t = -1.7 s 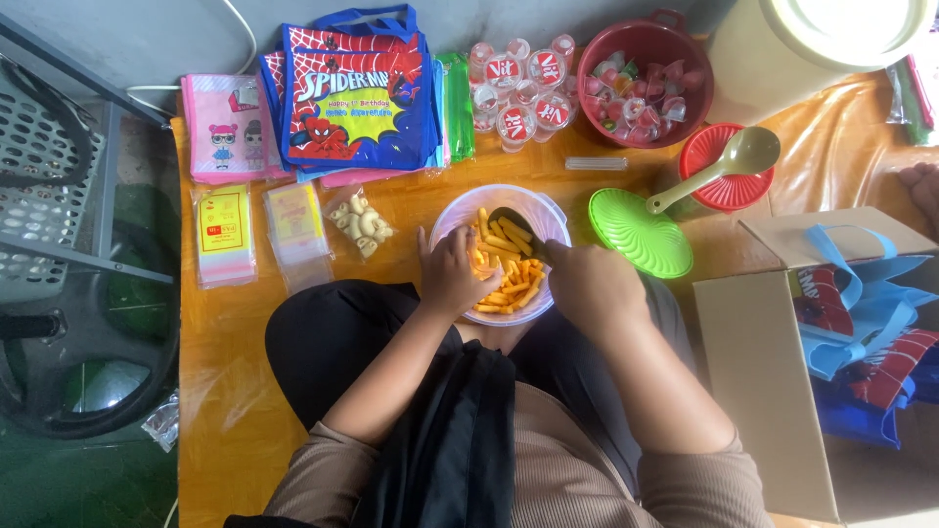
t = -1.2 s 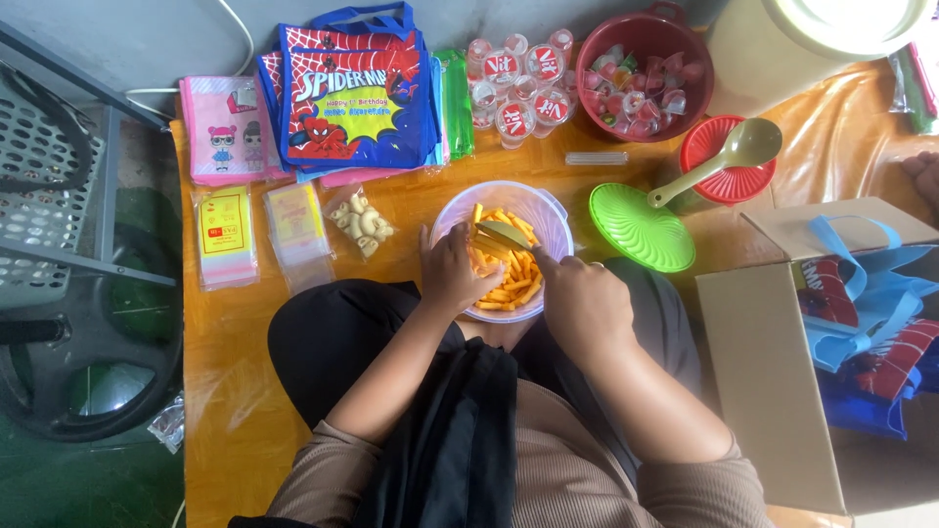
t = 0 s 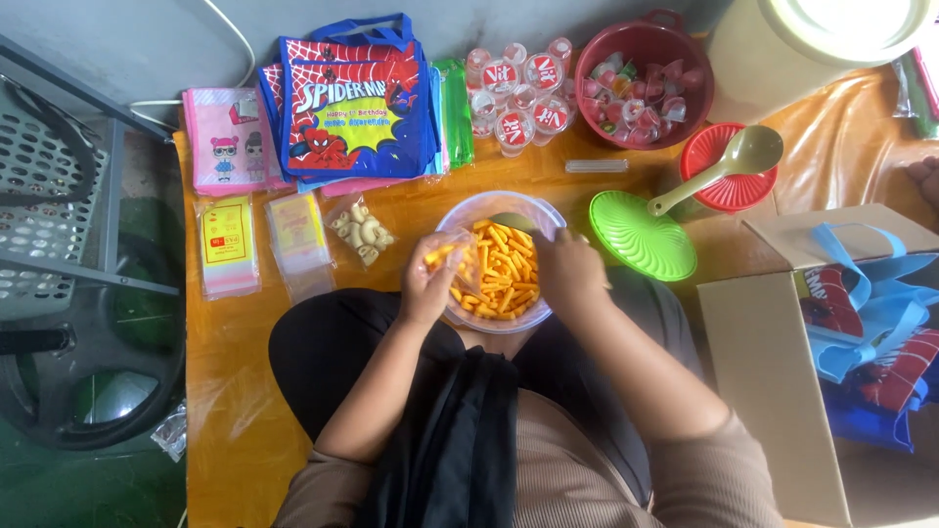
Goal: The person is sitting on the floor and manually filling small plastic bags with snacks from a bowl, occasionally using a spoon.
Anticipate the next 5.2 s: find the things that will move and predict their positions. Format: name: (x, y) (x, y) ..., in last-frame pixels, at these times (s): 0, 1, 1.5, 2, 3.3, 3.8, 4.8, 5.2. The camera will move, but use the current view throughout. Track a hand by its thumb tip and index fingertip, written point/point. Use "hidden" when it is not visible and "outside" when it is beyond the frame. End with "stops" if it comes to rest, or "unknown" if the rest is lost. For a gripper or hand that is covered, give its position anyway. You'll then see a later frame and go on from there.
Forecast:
small clear plastic snack bag: (455, 261) (415, 276) (421, 276) (430, 275) (470, 279) (488, 262) (484, 266) (485, 275)
olive plastic spoon: (522, 227) (498, 295) (496, 305) (543, 284) (485, 259) stops
left hand: (464, 250)/(462, 240) (425, 258)/(410, 239) (443, 271)/(411, 238) (451, 263)/(419, 237) (495, 283)/(467, 241) (459, 272)/(445, 280) (499, 289)/(486, 255) (493, 303)/(494, 270)
right hand: (552, 257)/(535, 236) (517, 306)/(528, 297) (521, 308)/(524, 301) (581, 297)/(579, 283) (469, 326)/(467, 261) (486, 278)/(485, 244) (503, 251)/(503, 246) (508, 250)/(506, 248)

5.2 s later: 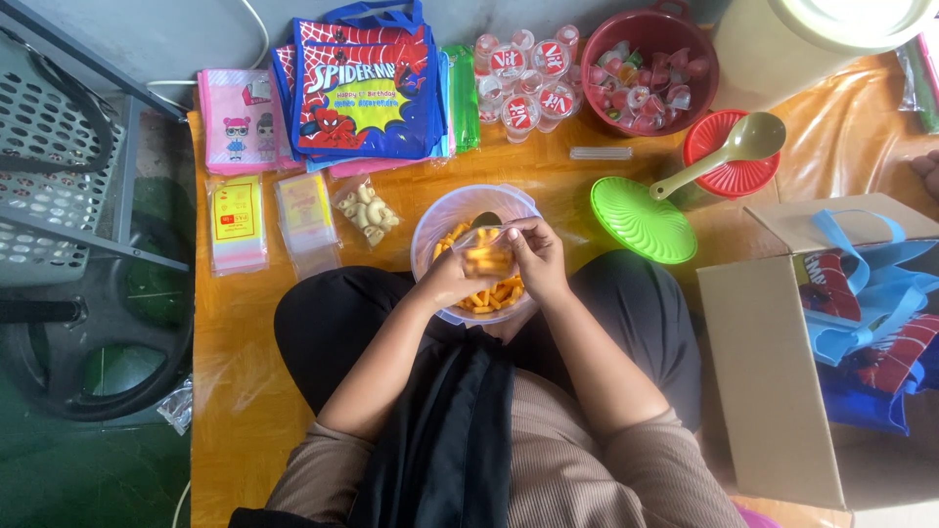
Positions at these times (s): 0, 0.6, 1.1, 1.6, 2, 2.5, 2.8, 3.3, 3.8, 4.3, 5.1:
small clear plastic snack bag: (487, 255) (490, 253) (483, 249) (471, 242) (457, 241) (420, 248) (424, 252) (493, 280) (463, 269) (457, 264) (471, 243)
olive plastic spoon: (487, 221) (487, 221) (487, 221) (487, 221) (487, 221) (485, 233) (500, 252) (536, 295) (525, 291) (576, 270) (521, 238)
translucent bowl of orange snacks: (480, 254) (480, 254) (480, 254) (480, 254) (480, 254) (480, 254) (499, 255) (531, 263) (526, 263) (486, 255) (486, 255)
left hand: (494, 284)/(497, 252) (483, 281)/(484, 240) (488, 259)/(483, 230) (479, 246)/(446, 200) (480, 264)/(446, 208) (446, 247)/(416, 206) (446, 252)/(430, 212) (515, 303)/(497, 237) (490, 282)/(477, 233) (484, 265)/(455, 227) (491, 253)/(461, 217)
right hand: (511, 229)/(509, 228) (507, 234)/(507, 230) (504, 238)/(505, 233) (502, 229)/(500, 225) (463, 274)/(463, 264) (513, 252)/(515, 250) (536, 259)/(535, 261) (550, 310)/(553, 298) (549, 311)/(547, 295) (606, 304)/(610, 280) (565, 279)/(567, 253)

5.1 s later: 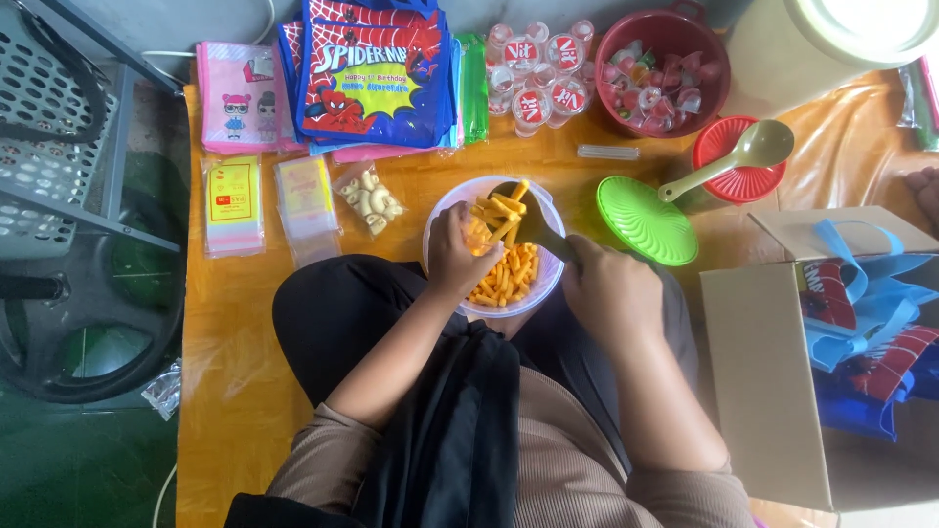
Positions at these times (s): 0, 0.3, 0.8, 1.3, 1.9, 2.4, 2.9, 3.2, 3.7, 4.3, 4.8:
small clear plastic snack bag: (478, 235) (483, 235) (480, 237) (489, 241) (482, 241) (489, 238) (486, 251) (485, 257) (487, 269) (484, 273) (486, 277)
olive plastic spoon: (537, 230) (522, 216) (527, 230) (553, 229) (521, 273) stops
left hand: (497, 246)/(469, 208) (501, 246)/(474, 203) (504, 252)/(479, 208) (506, 258)/(452, 196) (511, 256)/(481, 219) (505, 275)/(490, 239) (506, 288)/(486, 240) (489, 257)/(482, 249) (491, 236)/(487, 233) (471, 233)/(479, 240) (469, 232)/(477, 242)
right hand: (573, 274)/(576, 248) (572, 260)/(550, 229) (580, 269)/(563, 252) (594, 268)/(587, 239) (476, 283)/(496, 223) (492, 262)/(509, 198) (510, 244)/(503, 226) (507, 245)/(500, 225) (506, 244)/(508, 249) (494, 254)/(500, 247) (506, 245)/(503, 243)

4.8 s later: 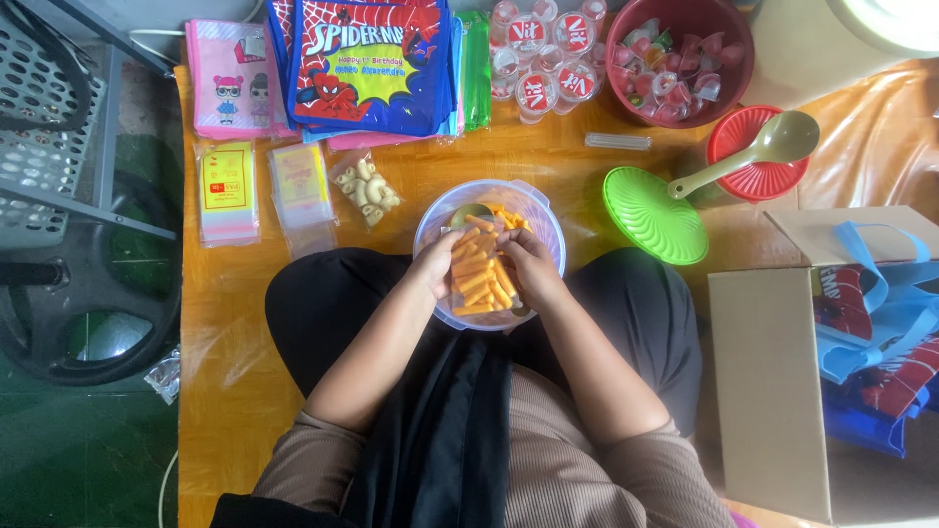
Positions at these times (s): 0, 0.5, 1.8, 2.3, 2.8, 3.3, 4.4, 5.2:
small clear plastic snack bag: (481, 273) (476, 262) (484, 254) (482, 256) (480, 256) (481, 255) (481, 244) (487, 247)
left hand: (465, 226)/(473, 236) (463, 226)/(462, 227) (496, 246)/(493, 225) (479, 239)/(480, 232) (490, 240)/(484, 228) (491, 237)/(489, 233) (456, 212)/(454, 213) (477, 230)/(483, 225)
right hand: (501, 241)/(499, 239) (494, 244)/(493, 234) (506, 246)/(512, 241) (498, 237)/(500, 234) (500, 236)/(505, 230) (503, 234)/(506, 237) (517, 230)/(520, 225) (502, 238)/(509, 228)

